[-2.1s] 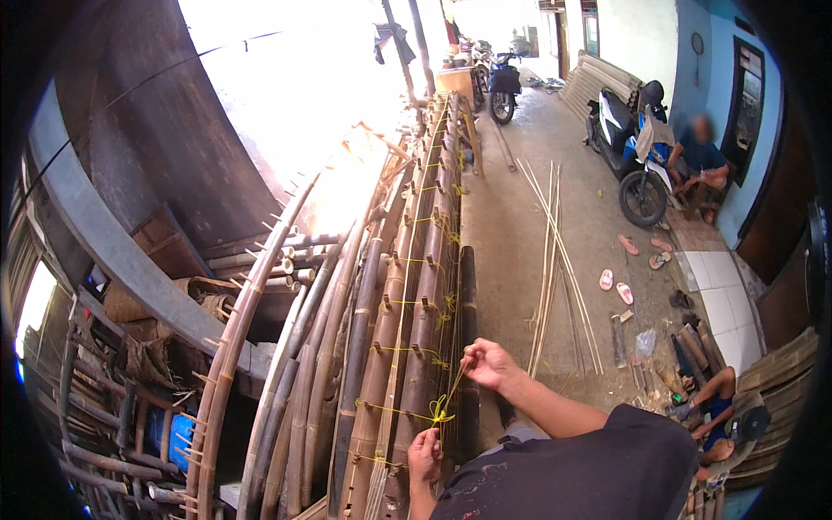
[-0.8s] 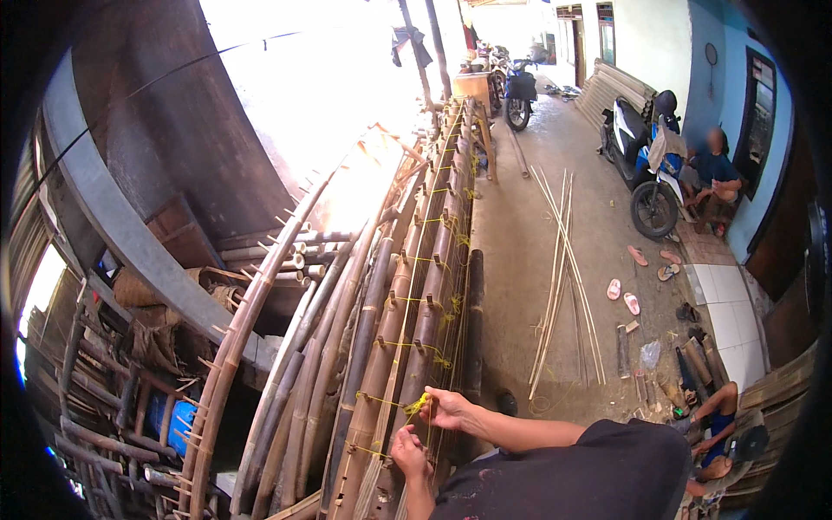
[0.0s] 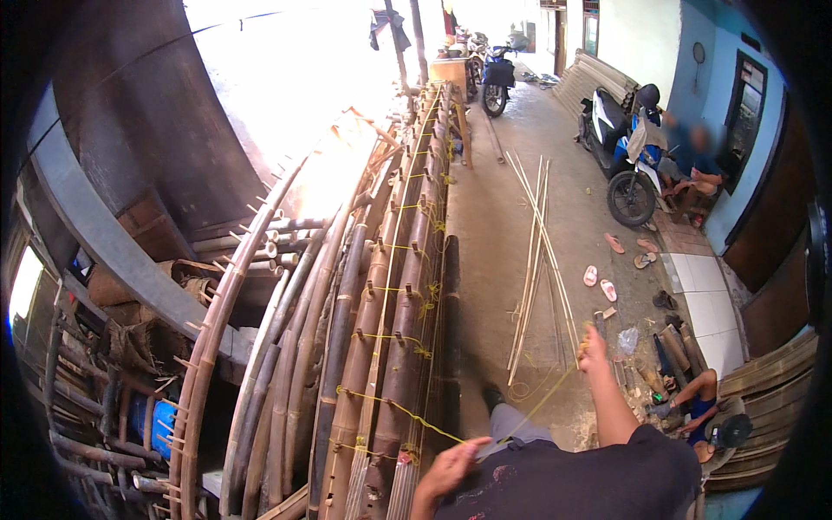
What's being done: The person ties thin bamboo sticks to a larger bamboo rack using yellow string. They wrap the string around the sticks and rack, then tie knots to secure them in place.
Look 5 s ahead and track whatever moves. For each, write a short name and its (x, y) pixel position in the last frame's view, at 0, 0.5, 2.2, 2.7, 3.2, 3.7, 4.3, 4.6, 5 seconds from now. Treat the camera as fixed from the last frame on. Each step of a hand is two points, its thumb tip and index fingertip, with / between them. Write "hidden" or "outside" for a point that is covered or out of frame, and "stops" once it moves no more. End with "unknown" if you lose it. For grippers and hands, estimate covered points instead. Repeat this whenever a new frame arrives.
yellow string: (435, 429) (460, 404) (422, 503) outside (372, 447) (372, 447) hidden hidden hidden
left hand: (472, 446)/(484, 442) (495, 403)/(492, 409) (417, 508)/(423, 504) outside outside (419, 504)/(420, 509) (418, 228)/(406, 233) (422, 189)/(422, 188) (521, 194)/(525, 188)
right hand: (588, 324)/(589, 335) (700, 306)/(693, 312) (428, 497)/(428, 492) outside (457, 469)/(459, 464) (566, 395)/(569, 400) (554, 328)/(553, 331) (539, 301)/(540, 306) (532, 258)/(532, 263)

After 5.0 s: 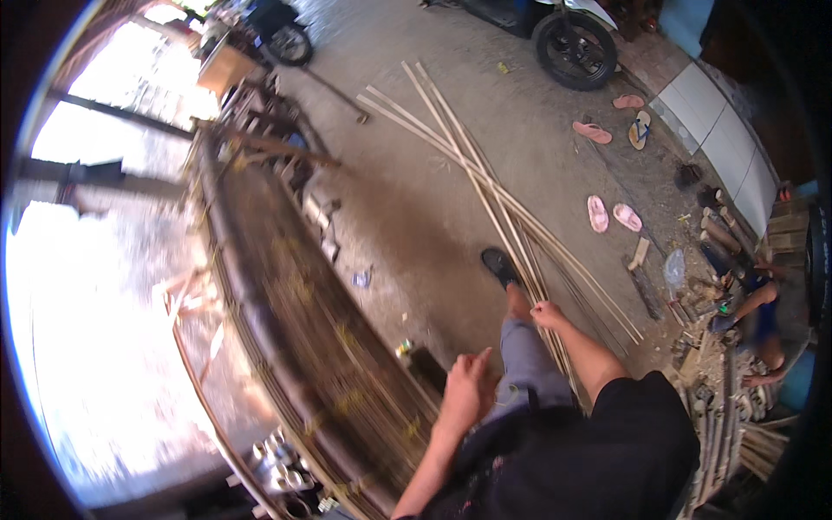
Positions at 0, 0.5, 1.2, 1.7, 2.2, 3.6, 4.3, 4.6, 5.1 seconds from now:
thin bamboo stick: hidden (512, 218) (480, 181) (387, 25) (278, 54) (248, 307) (263, 288) (244, 289) (231, 263)
left hand: (492, 380)/(488, 352) (520, 281)/(518, 272) (514, 285)/(512, 282) (482, 214)/(484, 217) (300, 140)/(302, 138) outside (334, 509)/(339, 513) (235, 341)/(233, 348) (207, 209)/(206, 213)
right hand: (532, 312)/(535, 314) (515, 212)/(515, 213) (492, 189)/(499, 189) (471, 88)/(478, 91) (271, 67)/(272, 80) (227, 310)/(240, 312) (266, 317)/(280, 310) (325, 213)/(333, 211) (296, 151)/(303, 151)

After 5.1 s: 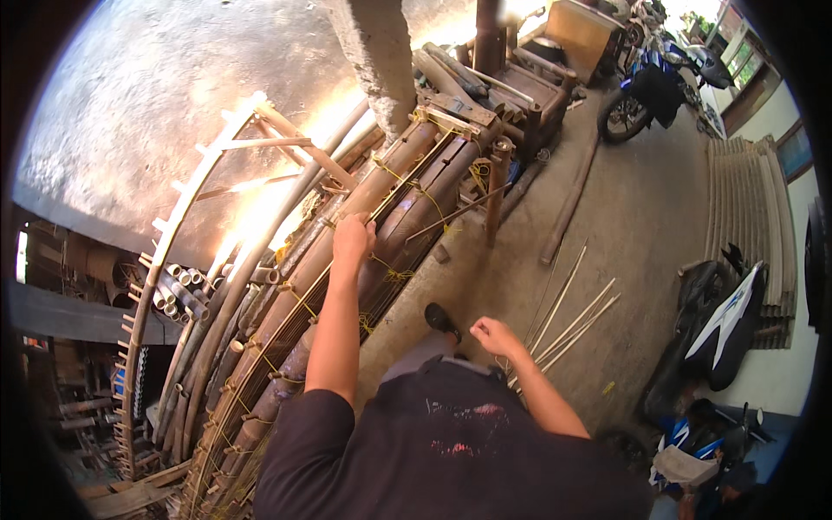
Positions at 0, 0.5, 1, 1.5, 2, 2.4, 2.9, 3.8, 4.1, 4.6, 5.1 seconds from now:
thin bamboo stick: (318, 279) (329, 281) (335, 278) (349, 262) (372, 237) (363, 237) (368, 241) (385, 220) (385, 220) (302, 322) (316, 291)
yellow string: (406, 181) (406, 181) (341, 214) (416, 192) (409, 191) (394, 176) stops
yellow string: (442, 127) (442, 127) (442, 127) (442, 127) (442, 127) (500, 192) (499, 123) (461, 122) (452, 137) (411, 119) (411, 119)
yellow string: (383, 265) (383, 265) (383, 265) (383, 265) hidden hidden hidden hidden hidden (290, 264) (368, 248)
left hand: (369, 220)/(364, 213) (399, 197)/(395, 196) (404, 194)/(403, 195) (391, 180)/(396, 187) (357, 166)/(356, 169) (437, 149)/(431, 148) (446, 154)/(437, 153) (392, 100)/(395, 103) (369, 129)/(361, 132) (356, 253)/(348, 250) (348, 245)/(352, 249)
right hand: (472, 330)/(475, 328) (436, 227)/(431, 238) (361, 158)/(371, 158) (450, 246)/(463, 253) (462, 240)/(474, 251) (569, 234)/(572, 246) (481, 141)/(477, 145) (484, 188)/(483, 187) (501, 173)/(482, 186) (316, 245)/(314, 254) (382, 305)/(399, 309)

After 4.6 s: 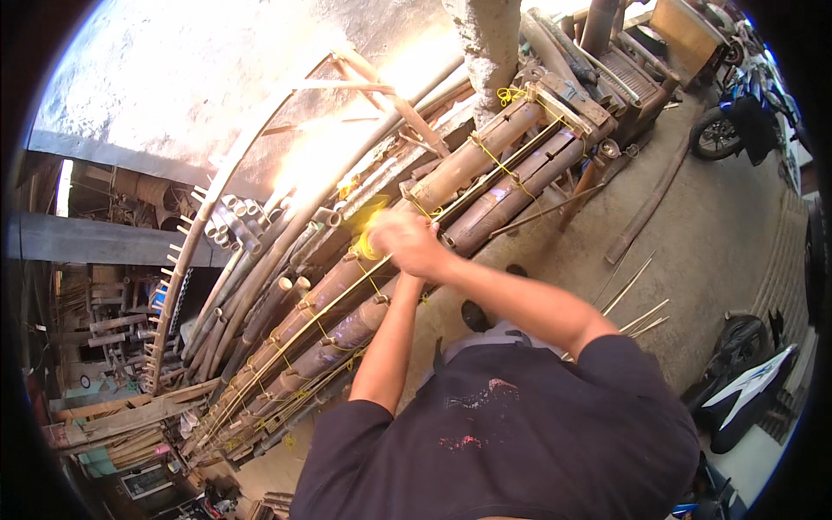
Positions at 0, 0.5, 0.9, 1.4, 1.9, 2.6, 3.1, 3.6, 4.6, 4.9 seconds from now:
thin bamboo stick: (367, 277) (390, 254) (414, 236) (386, 254) (390, 251) (344, 285) (338, 289) (322, 299) stops
yellow string: (374, 238) (461, 234) (431, 222) (435, 216) stops
yellow string: (369, 278) (369, 278) (324, 271) (268, 261) (387, 277) (369, 271) stops
yellow string: (318, 325) (318, 325) (318, 325) (318, 325) (318, 325) (319, 336) (291, 341) (317, 317) stops
left hand: (442, 225)/(433, 218) (436, 217)/(438, 221) (401, 166)/(398, 169) (380, 257)/(376, 254) (371, 252)/(378, 253) (322, 298)/(323, 290) (326, 297)/(329, 295) (307, 255)/(310, 252) (277, 319)/(285, 318) (278, 276)/(281, 274)
right hand: (405, 217)/(400, 224) (458, 293)/(473, 299) (443, 306)/(443, 299) (315, 260)/(317, 258) (390, 335)/(408, 337) (338, 316)/(332, 318) (308, 342)/(330, 346) (327, 378)/(325, 368) (290, 378)/(303, 377) (385, 347)/(371, 341)

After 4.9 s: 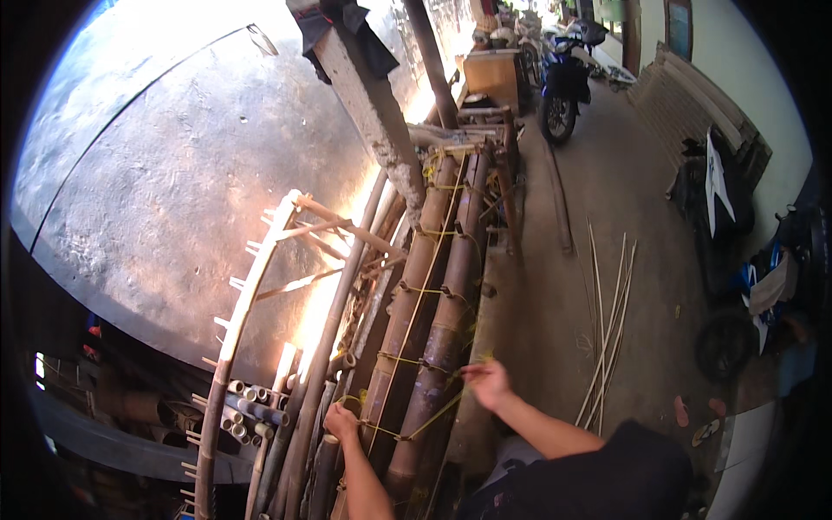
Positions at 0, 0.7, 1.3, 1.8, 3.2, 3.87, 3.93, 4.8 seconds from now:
thin bamboo stick: (397, 368) (372, 443) (371, 459) (371, 459) (371, 459) outside outside outside
yellow string: (397, 435) (392, 419) (392, 419) (392, 419) (392, 419) hidden hidden hidden
yellow string: (357, 482) (346, 473) (378, 488) (373, 473) (363, 497) stops
left hand: (338, 397)/(339, 399) (374, 474)/(367, 471) (360, 478)/(362, 477) (321, 464)/(320, 460) (308, 498)/(309, 494) outside outside outside
right hand: (482, 370)/(467, 378) (365, 492)/(366, 497) outside (404, 510)/(402, 515) outside outside outside outside

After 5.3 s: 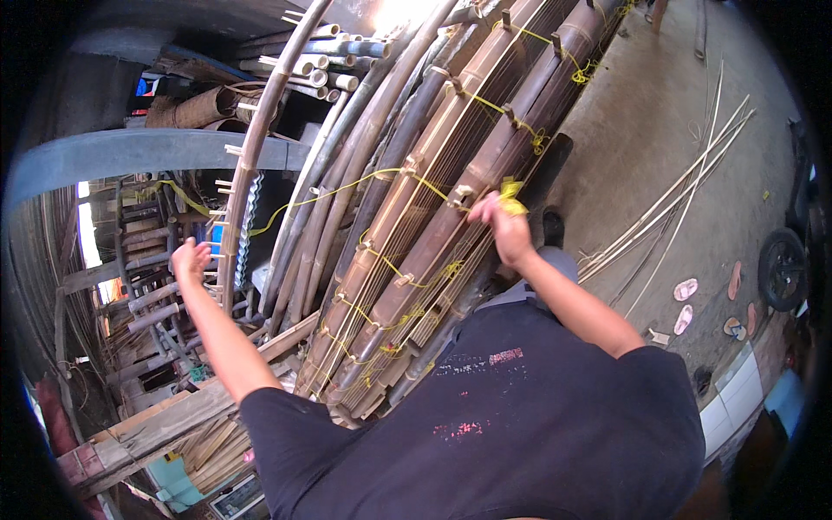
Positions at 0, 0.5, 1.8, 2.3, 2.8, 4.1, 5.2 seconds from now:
thin bamboo stick: (449, 136) (424, 189) (406, 232) (407, 226) (423, 191) (398, 250) (380, 281)
yellow string: hidden hidden (309, 397) (309, 397) (309, 397) (309, 397) (308, 370)
yellow string: (387, 264) (445, 250) (395, 256) (395, 256) (395, 256) hidden hidden
yellow string: hidden (347, 322) (363, 315) (300, 325) (373, 310) (377, 288) hidden
yellow string: hidden hidden (321, 374) (321, 374) hidden (300, 330) (327, 360)
left hand: (191, 243)/(197, 243) (402, 253)/(390, 245) (375, 304)/(373, 296) (363, 300)/(368, 294) (333, 266)/(333, 260) (351, 332)/(355, 326) (350, 359)/(348, 352)
right hand: (486, 208)/(478, 222) (378, 273)/(372, 277) (394, 310)/(389, 318) (331, 334)/(353, 336) (412, 381)/(428, 371) (310, 336)/(325, 334) (302, 384)/(307, 385)

